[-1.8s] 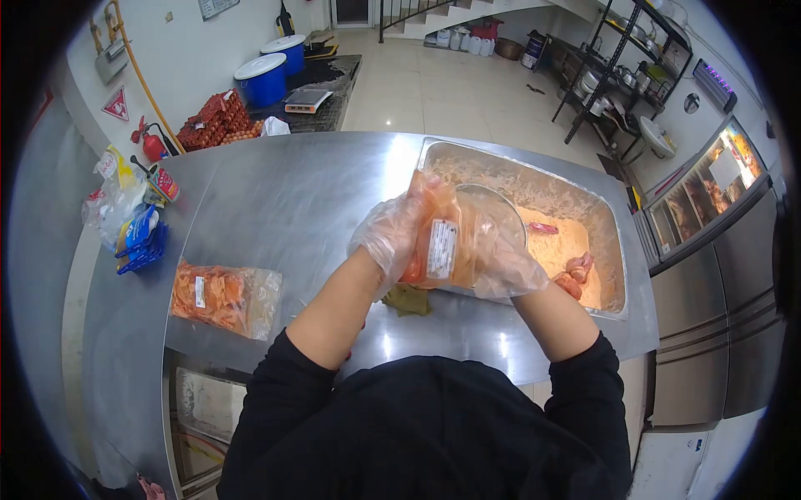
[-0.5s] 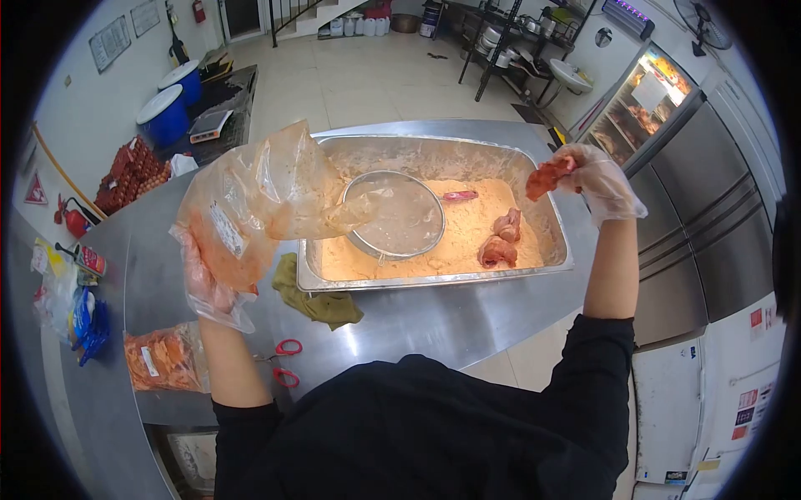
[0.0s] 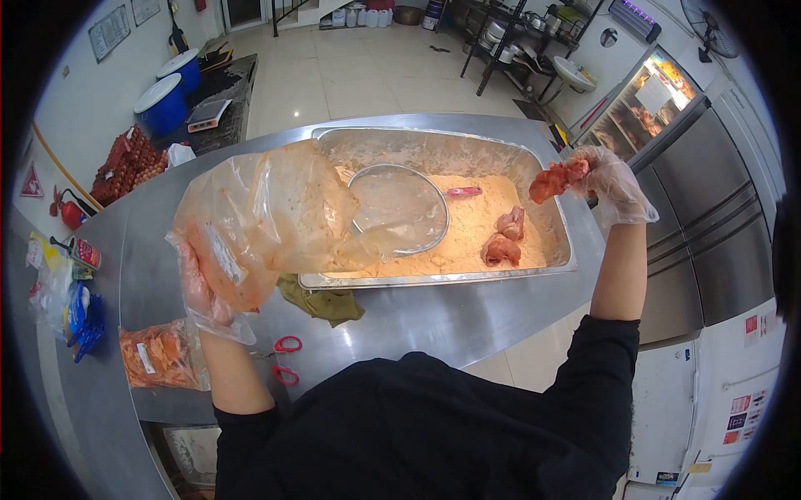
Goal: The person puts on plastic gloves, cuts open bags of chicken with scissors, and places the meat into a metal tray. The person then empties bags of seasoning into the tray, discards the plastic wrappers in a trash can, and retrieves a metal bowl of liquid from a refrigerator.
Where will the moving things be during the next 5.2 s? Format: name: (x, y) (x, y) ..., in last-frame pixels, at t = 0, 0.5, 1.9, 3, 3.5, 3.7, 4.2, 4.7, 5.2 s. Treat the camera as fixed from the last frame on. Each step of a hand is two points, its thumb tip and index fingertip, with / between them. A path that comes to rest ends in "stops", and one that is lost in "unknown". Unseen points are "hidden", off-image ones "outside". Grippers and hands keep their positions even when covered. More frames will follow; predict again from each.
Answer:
clear plastic chicken bag with label: (260, 222) (245, 229) (203, 311) (189, 367) stops
clear plastic chicken bag with label: (160, 355) (160, 355) (160, 355) (144, 354) (164, 365) (167, 375) (170, 381) (170, 378) (172, 362)
red-handled scissors: (275, 357) (275, 357) (275, 357) (283, 346) (232, 314) (203, 310) (185, 346) (183, 340) (290, 330)
raw marinated chicken piece: (556, 180) (492, 209) hidden hidden hidden hidden hidden hidden hidden
left hand: (182, 243)/(204, 213) (167, 262)/(186, 230) (172, 407)/(141, 391) (94, 312)/(97, 305) (118, 350)/(121, 345) (128, 365)/(130, 363) (132, 370)/(136, 364) (120, 357)/(123, 350) (92, 363)/(98, 333)
right hand: (581, 185)/(575, 168) (508, 230)/(496, 219) (238, 261)/(234, 244) (287, 362)/(293, 348) (232, 339)/(213, 308) (200, 335)/(172, 313) (196, 402)/(183, 371) (177, 381)/(160, 350) (293, 353)/(292, 332)

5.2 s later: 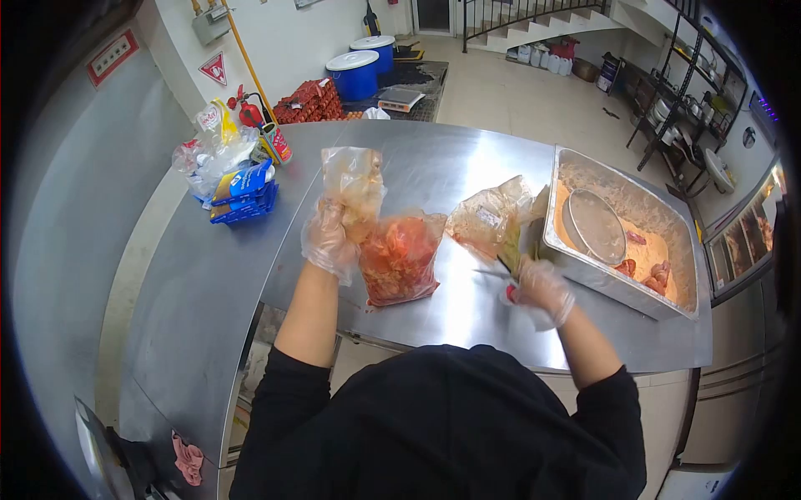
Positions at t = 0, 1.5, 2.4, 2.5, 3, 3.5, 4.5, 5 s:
clear plastic chicken bag with label: (396, 250) (387, 266) (393, 253) (392, 253) (403, 253) (404, 250) (399, 253) (379, 273)
raw marinated chicken piece: hidden hidden (457, 193) (459, 193) (602, 235) (645, 266) hidden hidden
left hand: (334, 193)/(349, 179) (361, 191)/(376, 197) (351, 171)/(366, 180) (351, 169)/(367, 178) (349, 183)/(361, 177) (338, 198)/(330, 191) (366, 195)/(363, 198) (371, 204)/(376, 203)
right hand: (518, 288)/(522, 273) (423, 249)/(418, 238) (458, 201)/(448, 177) (464, 195)/(450, 177) (628, 227)/(620, 229) (692, 240)/(688, 246) (407, 242)/(410, 234) (385, 270)/(365, 253)

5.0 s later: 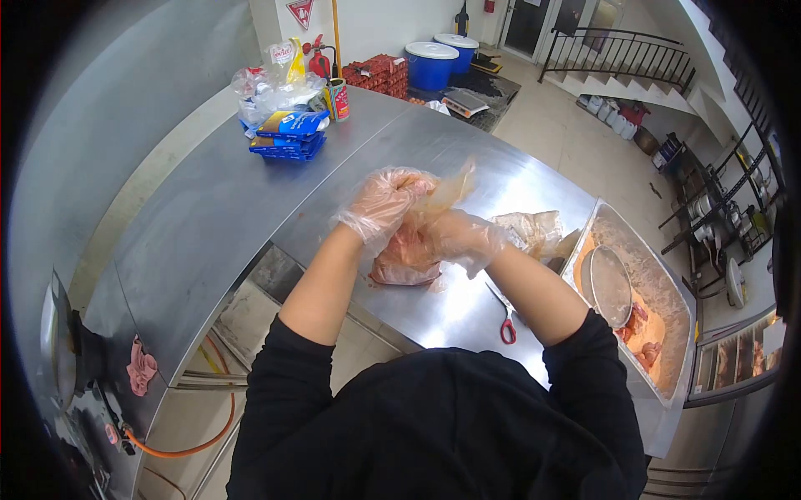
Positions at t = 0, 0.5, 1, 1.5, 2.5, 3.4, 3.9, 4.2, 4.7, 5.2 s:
clear plastic chicken bag with label: (407, 247) (400, 243) (415, 239) (426, 233) (410, 240) (408, 238) (429, 237) (427, 233) (412, 243) (403, 257)
raw marinated chicken piece: hidden hidden (452, 216) (588, 218) hidden hidden hidden hidden hidden hidden
raw marinated chicken piece: hidden hidden hidden hidden hidden (448, 208) (575, 232) (670, 304) hidden hidden
left hand: (424, 181)/(427, 182) (370, 173)/(381, 178) (411, 149)/(414, 156) (405, 136)/(406, 143) (415, 150)/(417, 154) (405, 161)/(406, 165) (409, 143)/(407, 154) (407, 146)/(406, 153) (410, 153)/(410, 162) (420, 190)/(419, 196)
right hand: (411, 247)/(398, 225) (389, 236)/(389, 227) (461, 223)/(456, 202) (606, 223)/(604, 208) (420, 215)/(413, 207) (465, 217)/(452, 208) (595, 235)/(585, 219) (665, 303)/(669, 296) (429, 224)/(428, 215) (400, 253)/(397, 234)

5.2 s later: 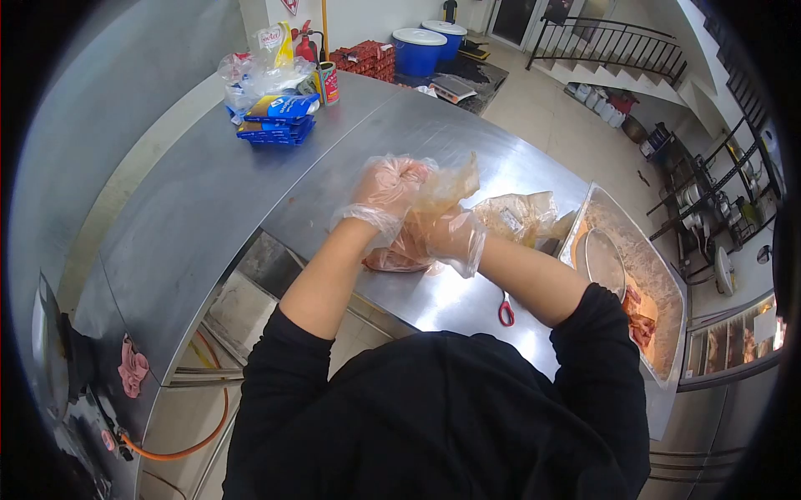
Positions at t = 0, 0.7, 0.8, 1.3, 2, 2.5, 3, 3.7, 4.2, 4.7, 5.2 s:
clear plastic chicken bag with label: (405, 237) (406, 225) (412, 225) (425, 219) (417, 221) (398, 229) (399, 221) (404, 223) (426, 237) (431, 230) (436, 232)
raw marinated chicken piece: hidden (443, 209) (452, 202) (539, 192) hidden hidden hidden hidden hidden hidden hidden
raw marinated chicken piece: hidden hidden hidden hidden hidden hidden hidden hidden (452, 208) (463, 195) (456, 189)
left hand: (423, 169)/(421, 175) (408, 134)/(404, 145) (414, 131)/(409, 144) (416, 120)/(412, 134) (414, 117)/(406, 133) (394, 155)/(391, 162) (387, 146)/(384, 152) (403, 138)/(395, 152) (440, 129)/(431, 141) (441, 127)/(435, 136) (470, 210)/(464, 173)
right hand: (398, 235)/(395, 215) (451, 211)/(446, 204) (471, 201)/(464, 191) (576, 180)/(564, 173) (481, 177)/(476, 170) (389, 227)/(384, 213) (394, 222)/(393, 211) (414, 227)/(411, 217) (485, 202)/(483, 192) (497, 165)/(491, 168) (491, 161)/(485, 169)

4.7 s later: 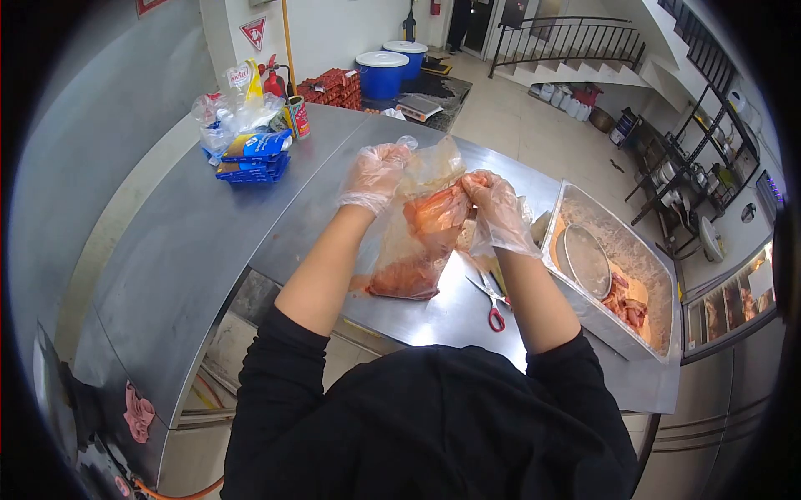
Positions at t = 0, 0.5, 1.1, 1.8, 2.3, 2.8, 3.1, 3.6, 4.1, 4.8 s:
clear plastic chicken bag with label: (411, 250) (415, 252) (421, 243) (407, 251) (397, 266) (399, 275) (390, 276) (398, 271) (424, 257) (408, 273)
raw marinated chicken piece: (437, 212) (429, 209) (506, 193) (634, 313) (624, 292) (630, 284) (625, 283) (641, 280) hidden hidden
left hand: (408, 152)/(403, 161) (444, 226)/(435, 192) (429, 219)/(419, 208) (399, 210)/(389, 202) (391, 250)/(377, 241) (395, 258)/(380, 251) (381, 259)/(368, 254) (392, 251)/(380, 244) (409, 214)/(395, 218) (424, 241)/(408, 235)
right hand: (465, 180)/(460, 184) (458, 177)/(454, 185) (552, 184)/(536, 178) (656, 291)/(661, 284) (636, 316)/(628, 305) (645, 293)/(642, 287) (637, 300)/(632, 284) (672, 274)/(670, 274) (627, 270)/(620, 259) (412, 267)/(415, 256)

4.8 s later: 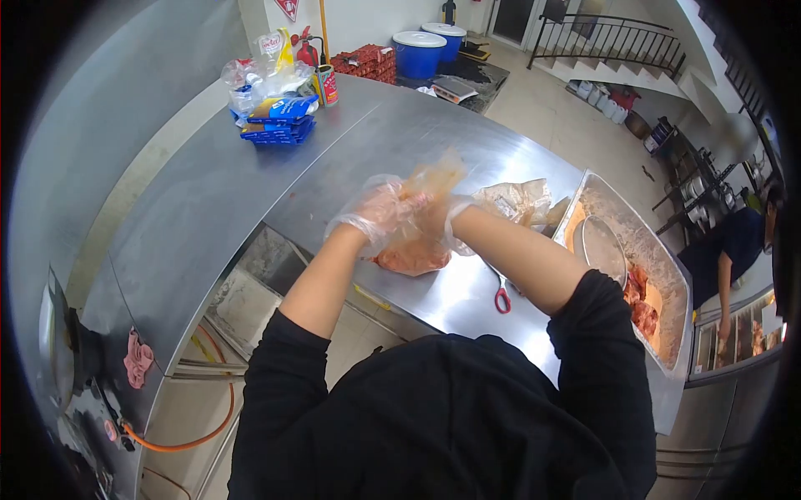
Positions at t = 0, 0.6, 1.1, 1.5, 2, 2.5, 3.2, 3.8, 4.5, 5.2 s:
clear plastic chicken bag with label: (413, 235) (419, 239) (425, 222) (420, 188) (395, 189) (441, 213) (450, 232) stops
round metal sieve with red handle: (602, 254) (602, 254) (602, 254) (602, 254) (602, 254) (602, 254) (603, 258) (580, 227) (682, 193) (356, 317)
raw marinated chicken piece: hidden hidden (434, 189) (498, 153) (670, 278) hidden hidden hidden hidden hidden
left hand: (430, 201)/(417, 197) (424, 209)/(412, 207) (423, 139)/(411, 147) (431, 134)/(425, 144) (384, 151)/(392, 156) (486, 216)/(471, 216) (645, 269)/(641, 240) (601, 261)/(588, 238) (580, 303)/(571, 283) (333, 413)/(316, 400)
right hand: (419, 231)/(424, 222) (418, 227)/(421, 215) (449, 171)/(443, 164) (523, 144)/(511, 130) (680, 285)/(676, 281) (702, 321)/(697, 326) (645, 277)/(644, 269) (631, 239)/(625, 243) (691, 232)/(680, 240) (422, 349)/(428, 357)

